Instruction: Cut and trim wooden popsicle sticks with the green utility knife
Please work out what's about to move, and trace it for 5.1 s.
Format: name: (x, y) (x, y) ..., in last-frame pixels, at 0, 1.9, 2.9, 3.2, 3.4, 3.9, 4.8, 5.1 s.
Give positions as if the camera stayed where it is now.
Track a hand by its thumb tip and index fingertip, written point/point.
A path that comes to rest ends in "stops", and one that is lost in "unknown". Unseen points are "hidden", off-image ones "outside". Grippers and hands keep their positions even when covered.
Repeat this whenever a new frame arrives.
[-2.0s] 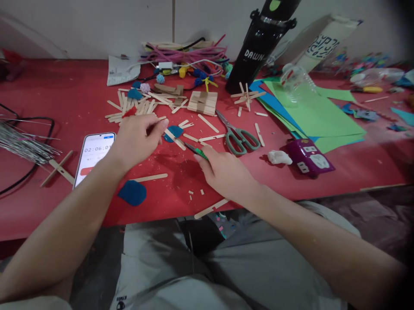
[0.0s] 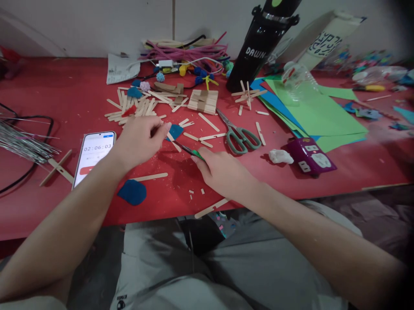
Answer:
green utility knife: (194, 153) (203, 145) (195, 154) (195, 155) (194, 155) (201, 149) (217, 135) (205, 146)
wooden popsicle stick: (172, 140) (174, 128) (170, 139) (170, 142) (172, 143) (164, 130) (193, 139) (180, 129)
left hand: (170, 125)/(155, 141) (165, 107)/(163, 128) (170, 128)/(157, 143) (168, 128)/(158, 142) (166, 128)/(157, 144) (153, 114)/(149, 134) (184, 145)/(178, 158) (167, 136)/(164, 149)
right hand: (197, 159)/(198, 161) (202, 151)/(205, 153) (198, 160)/(200, 161) (198, 161)/(201, 162) (197, 162)/(201, 163) (200, 156)/(203, 161) (205, 137)/(219, 151) (201, 149)/(214, 159)

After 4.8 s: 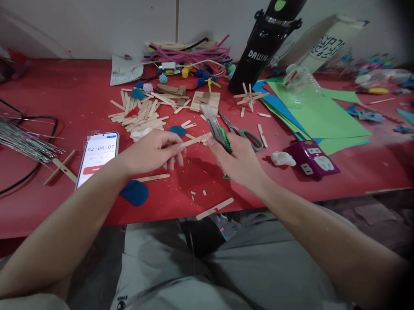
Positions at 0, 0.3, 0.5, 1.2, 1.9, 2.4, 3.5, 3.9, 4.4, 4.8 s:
green utility knife: (220, 136) (208, 147) (206, 147) (205, 149) (204, 156) (206, 156) (223, 146) (219, 149) (217, 150) (220, 143)
wooden popsicle stick: (196, 140) (184, 130) (183, 132) (183, 135) (182, 145) (183, 143) (178, 104) (182, 102) (180, 98) (185, 123)
left hand: (187, 146)/(181, 159) (170, 137)/(167, 150) (169, 139)/(167, 151) (174, 141)/(169, 153) (177, 148)/(169, 158) (177, 149)/(169, 157) (172, 123)/(169, 133) (175, 127)/(171, 139) (178, 131)/(159, 139) (171, 132)/(165, 142)
right hand: (208, 138)/(222, 153) (204, 150)/(217, 160) (202, 152)/(214, 162) (203, 154)/(204, 160) (207, 162)/(204, 158) (209, 162)/(205, 160) (215, 137)/(223, 148) (212, 141)/(218, 151) (211, 144)/(213, 150) (216, 145)/(216, 145)

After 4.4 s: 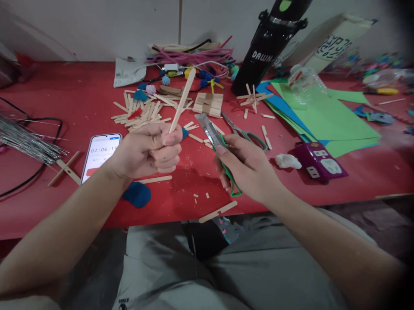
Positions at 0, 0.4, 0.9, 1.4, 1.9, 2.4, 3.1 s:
green utility knife: (221, 152) (223, 146) (211, 159) (207, 160) (202, 162) stops
wooden popsicle stick: (183, 100) (187, 125) (183, 141) (183, 145) stops
left hand: (181, 133)/(161, 141) (174, 134)/(168, 144) (175, 142)/(171, 153) (174, 144)/(170, 155) (174, 148)/(170, 156) (176, 147)/(173, 151) (168, 159)/(178, 153)
right hand: (214, 146)/(216, 152) (219, 147)/(219, 147) (209, 163)/(194, 154) (207, 165)/(193, 151) (206, 168)/(194, 153) (207, 168)/(194, 157) (206, 170)/(194, 153)

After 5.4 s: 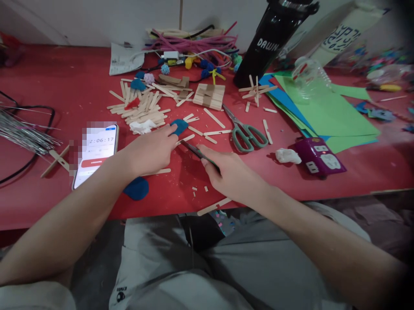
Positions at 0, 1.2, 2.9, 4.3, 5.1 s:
green utility knife: (202, 157) (201, 157) (235, 139) (240, 142) (244, 150)
right hand: (206, 162)/(194, 150) (206, 163)/(194, 149) (224, 146)/(219, 141) (218, 153)/(223, 142) (230, 156)/(225, 145)

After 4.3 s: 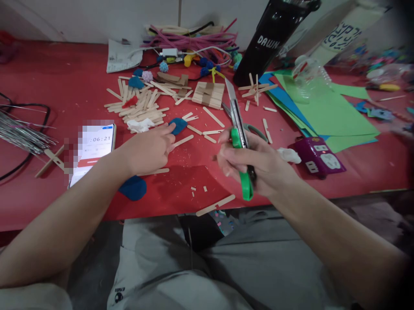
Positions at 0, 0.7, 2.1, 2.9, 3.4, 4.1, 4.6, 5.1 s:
green utility knife: (239, 141) (244, 150) hidden (215, 148) (209, 151) (213, 152) (213, 153) (214, 156)
left hand: (169, 153)/(169, 156) (170, 150)/(168, 155) (173, 145)/(170, 149) (171, 146)/(170, 148) (171, 146)/(169, 147) (171, 145)/(173, 148) (174, 143)/(173, 150) (177, 148)/(170, 148)
right hand: (217, 153)/(222, 141) (230, 156)/(224, 144) unknown

